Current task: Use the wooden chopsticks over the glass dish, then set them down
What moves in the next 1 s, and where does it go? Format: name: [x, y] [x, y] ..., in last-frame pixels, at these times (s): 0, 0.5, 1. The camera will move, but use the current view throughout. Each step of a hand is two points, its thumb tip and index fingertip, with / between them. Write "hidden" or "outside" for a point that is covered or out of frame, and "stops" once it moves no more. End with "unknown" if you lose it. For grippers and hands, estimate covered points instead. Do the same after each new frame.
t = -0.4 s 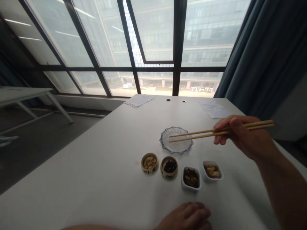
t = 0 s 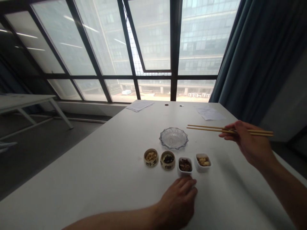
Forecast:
pair of wooden chopsticks: [230, 130] [232, 158] hidden
white square bowl of dark food: [185, 167] [183, 163] [182, 159]
left hand: [194, 204]/[198, 195] [190, 199]/[196, 195] [186, 196]/[192, 191]
right hand: [233, 122]/[228, 127] [232, 158]/[227, 159] unknown

